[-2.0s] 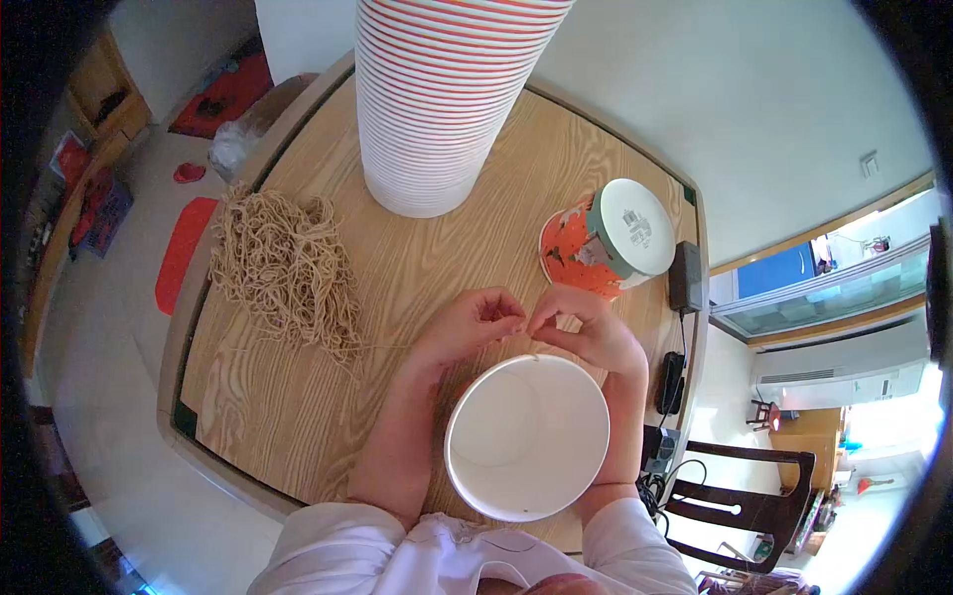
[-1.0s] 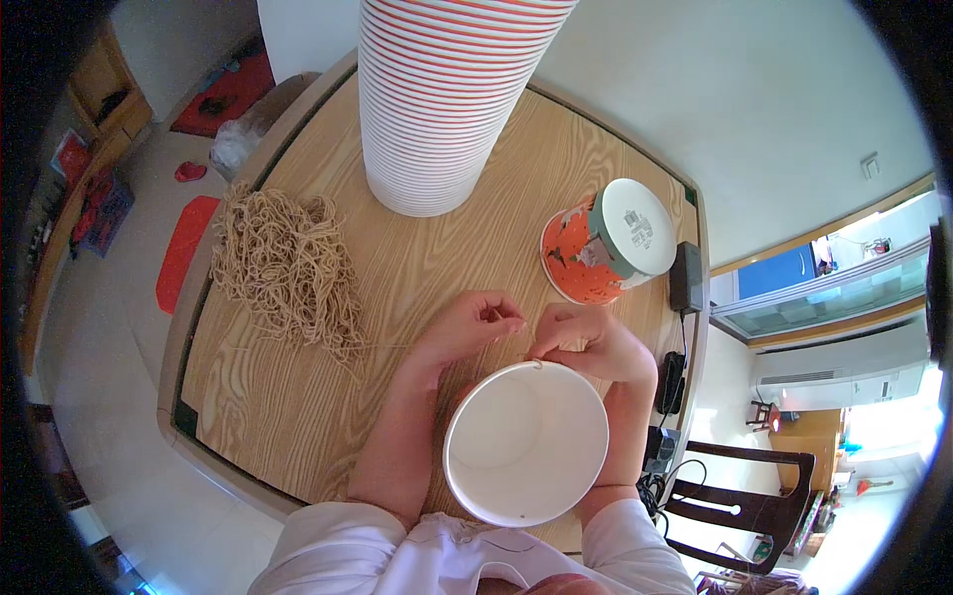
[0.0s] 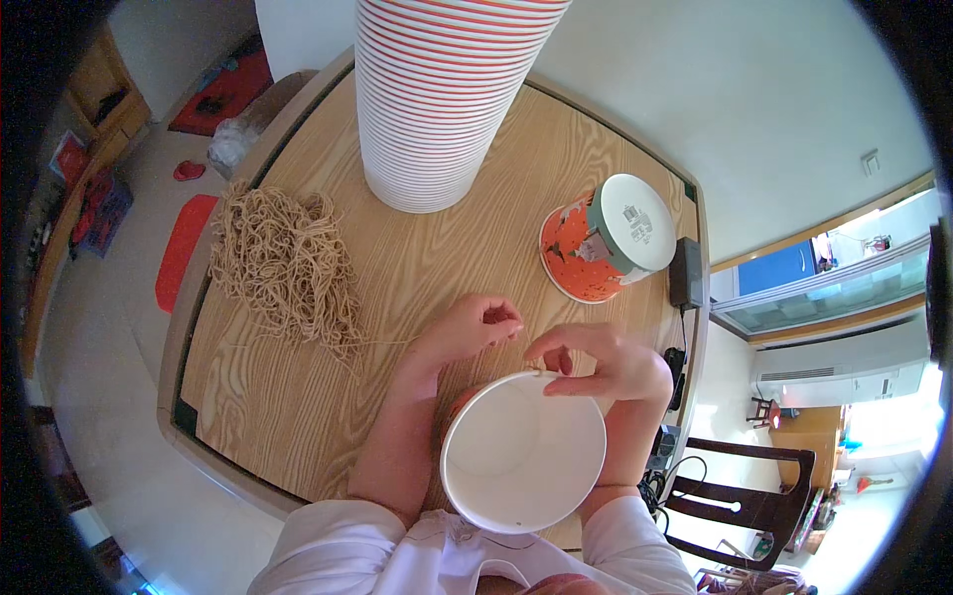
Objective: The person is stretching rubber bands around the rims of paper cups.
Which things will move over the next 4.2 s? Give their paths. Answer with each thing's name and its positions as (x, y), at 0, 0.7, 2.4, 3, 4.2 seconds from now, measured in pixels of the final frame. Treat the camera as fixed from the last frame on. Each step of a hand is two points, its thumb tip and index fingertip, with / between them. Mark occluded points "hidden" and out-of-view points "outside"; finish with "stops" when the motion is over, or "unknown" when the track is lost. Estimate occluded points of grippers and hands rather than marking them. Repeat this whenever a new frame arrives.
orange paper bucket with white interior: (523, 451) (525, 320) (548, 356) (548, 356) (535, 356)
piece of tan twine: (529, 344) (510, 298) (505, 353) (516, 365) (507, 292)
left hand: (518, 334)/(517, 330) (418, 338)/(444, 294) (464, 313)/(461, 307) (473, 327)/(470, 323) (491, 289)/(486, 275)
right hand: (549, 387)/(536, 358) (608, 360)/(607, 340) (603, 512)/(607, 514) (605, 514)/(611, 529) (564, 293)/(534, 253)

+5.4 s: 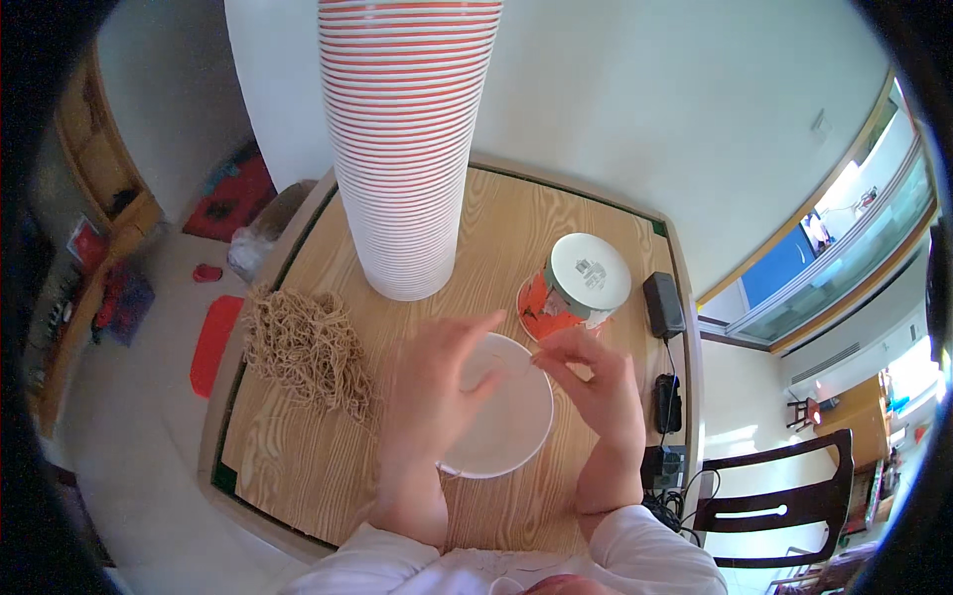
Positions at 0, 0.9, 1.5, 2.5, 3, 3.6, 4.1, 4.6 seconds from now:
orange paper bucket with white interior: (491, 408) (491, 408) (491, 408) (481, 407) (470, 419) (484, 424) (468, 426) (462, 427)
piece of tan twine: (499, 399) (490, 392) (494, 409) (489, 417) (479, 431) stops
left hand: (490, 362)/(488, 327) (500, 369)/(496, 359) (518, 381)/(514, 364) (480, 357)/(484, 346) (470, 370)/(472, 360) (475, 381)/(479, 366) (469, 381)/(471, 375) (468, 384)/(465, 379)
right hand: (546, 360)/(549, 347) (543, 363)/(545, 353) (534, 376)/(532, 363) (525, 366)/(525, 344) (515, 382)/(516, 365) (517, 377)/(516, 354) (516, 360)/(526, 359) (510, 365)/(521, 362)

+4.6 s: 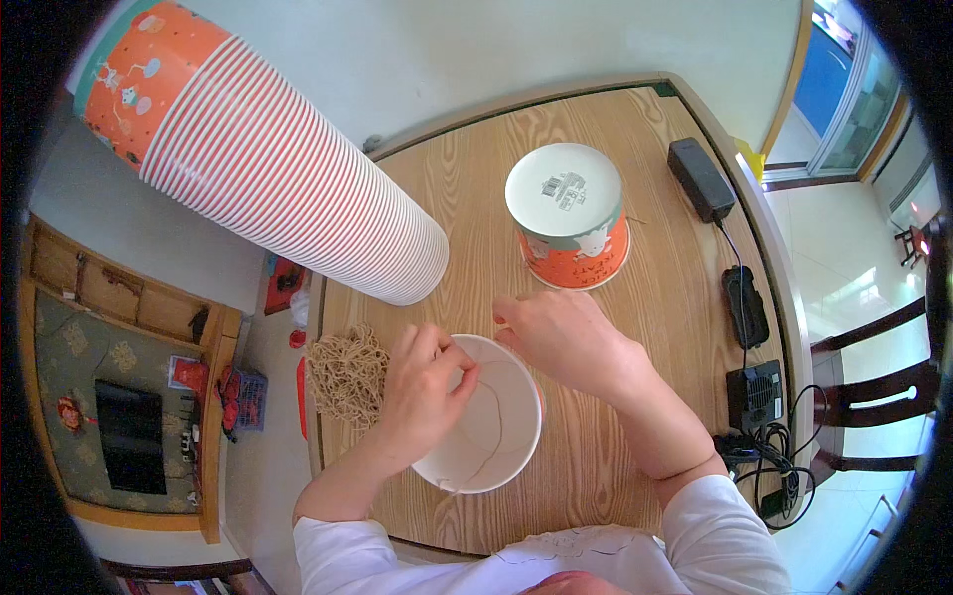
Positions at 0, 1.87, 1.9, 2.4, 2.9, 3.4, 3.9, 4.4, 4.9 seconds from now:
orange paper bucket with white interior: (478, 416) (503, 484) (503, 485) outside outside outside (484, 508) (485, 483) (490, 475)
piece of tan twine: (499, 418) (499, 488) (499, 488) outside outside outside (494, 490) (497, 485) (494, 478)
left hand: (471, 372)/(459, 369) (496, 423)/(488, 403) (495, 425)/(490, 407) (491, 568)/(491, 565) outside (475, 587)/(466, 587) (459, 469)/(448, 463) (477, 507)/(465, 487) (522, 549)/(525, 536)
right hand: (505, 337)/(521, 327) (552, 394)/(533, 377) (555, 396)/(537, 379) (547, 565)/(525, 552) outside/(511, 593) (517, 587)/(516, 583) (496, 384)/(495, 382) (492, 383)/(487, 378) (484, 408)/(469, 409)

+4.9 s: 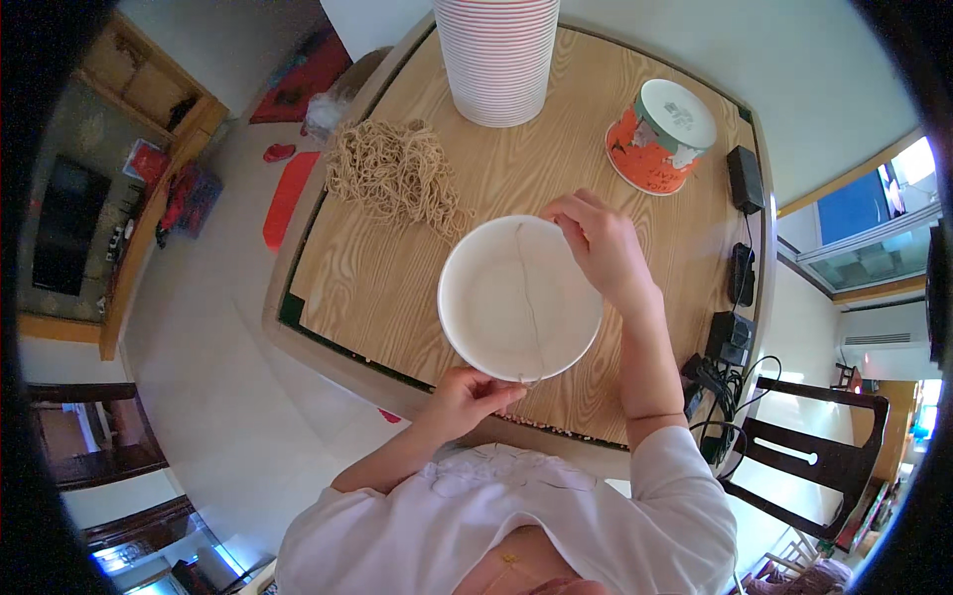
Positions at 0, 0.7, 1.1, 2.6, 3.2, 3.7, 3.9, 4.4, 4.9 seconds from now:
orange paper bucket with white interior: (520, 299) (504, 298) (504, 297) (530, 350) (525, 351) (508, 353) (507, 353) (555, 333) (556, 329)
piece of tan twine: (529, 300) (511, 299) (524, 303) (465, 307) (464, 309) (467, 283) (469, 285) (508, 273) (514, 255)
left hand: (519, 393)/(522, 381) (449, 387)/(450, 389) (506, 253)/(510, 242) (522, 255)/(522, 255) (496, 259)/(494, 244) (490, 254)/(495, 251) (498, 259)/(513, 259) (535, 248)/(535, 242) (519, 223)/(531, 241)
right hand: (566, 221)/(553, 216) (572, 221)/(560, 211) (570, 206)/(563, 194) (562, 241)/(545, 223) (543, 241)/(546, 238) (538, 247)/(542, 245) (539, 247)/(543, 245) (562, 232)/(565, 228) (569, 236)/(567, 229)

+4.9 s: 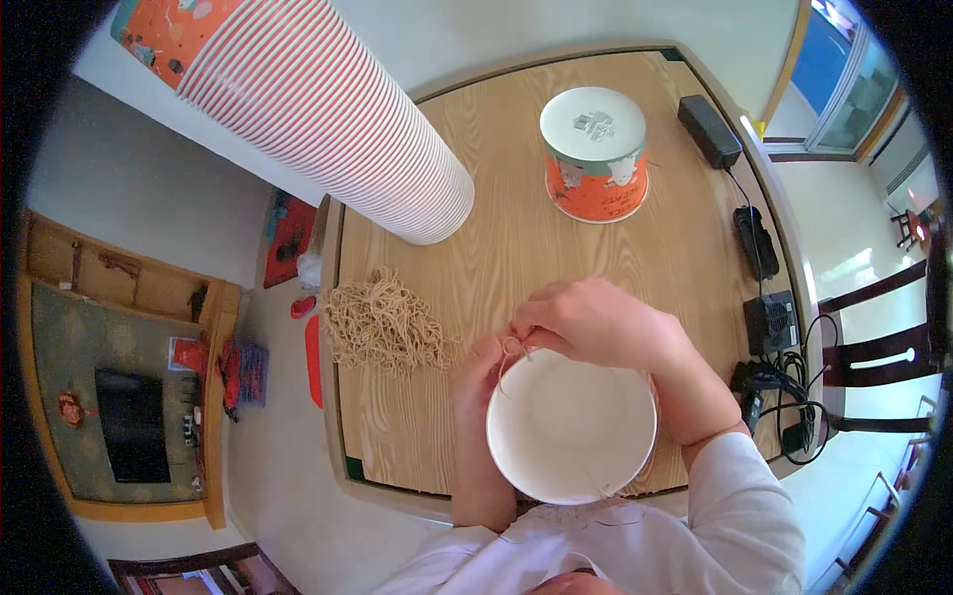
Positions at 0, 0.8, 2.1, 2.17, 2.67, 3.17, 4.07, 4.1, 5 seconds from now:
piece of tan twine: (502, 372) (535, 376) (560, 404) stops
left hand: (495, 338)/(515, 347) (511, 363)/(518, 329) (519, 339)/(526, 327) (518, 341)/(525, 328) (517, 348)/(518, 332) (516, 342)/(513, 332) (508, 338)/(507, 326) (508, 338)/(507, 326) (506, 329)/(501, 318)
right hand: (534, 343)/(533, 333) (545, 336)/(551, 327) (540, 341)/(543, 327) (541, 341)/(544, 326) (535, 338)/(538, 318) (539, 332)/(536, 316) (533, 329)/(530, 314) (532, 329)/(531, 315) (542, 322)/(546, 311)

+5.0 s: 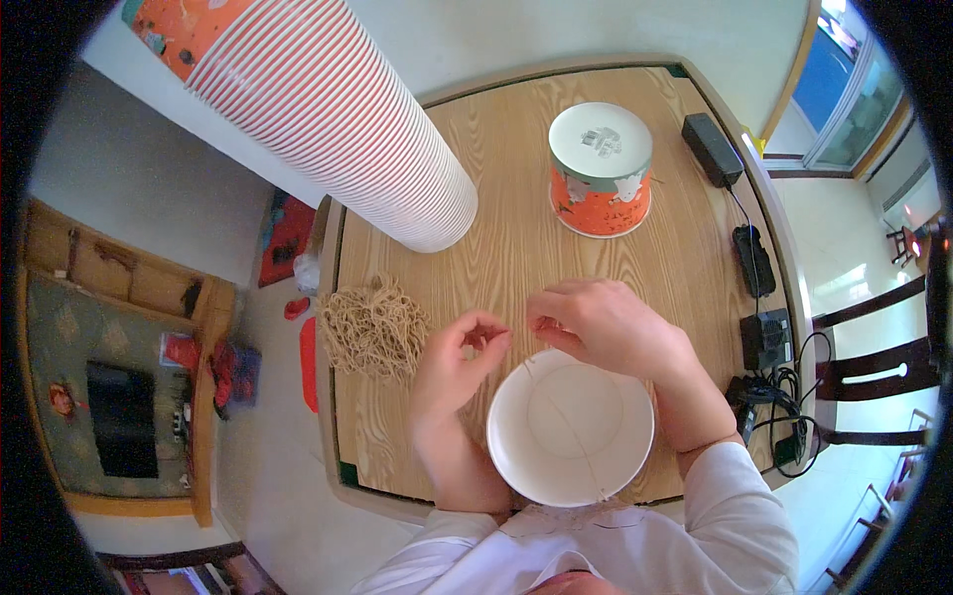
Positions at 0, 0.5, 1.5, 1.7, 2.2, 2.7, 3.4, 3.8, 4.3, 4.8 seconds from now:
orange paper bucket with white interior: (570, 425) (572, 426) (563, 428) (554, 434) (553, 434) (550, 435) (559, 433) stops
piece of tan twine: (558, 412) (530, 372) (547, 394) (538, 402) (542, 402) (539, 408) (568, 393) stops
left hand: (506, 340)/(502, 330) (519, 339)/(522, 335) (531, 343)/(530, 341) (527, 345)/(526, 342) (526, 346)/(530, 343) (536, 358)/(539, 354) (524, 326)/(525, 326) (544, 344)/(555, 346) (544, 365)/(551, 359) (553, 366)/(553, 360)
right hand: (544, 335)/(548, 324) (548, 344)/(542, 331) (552, 378)/(525, 372) (547, 367)/(522, 361) (553, 383)/(513, 358) (538, 387)/(512, 376) (557, 346)/(544, 338) (562, 340)/(547, 331) (561, 340)/(551, 331) (550, 349)/(544, 338)

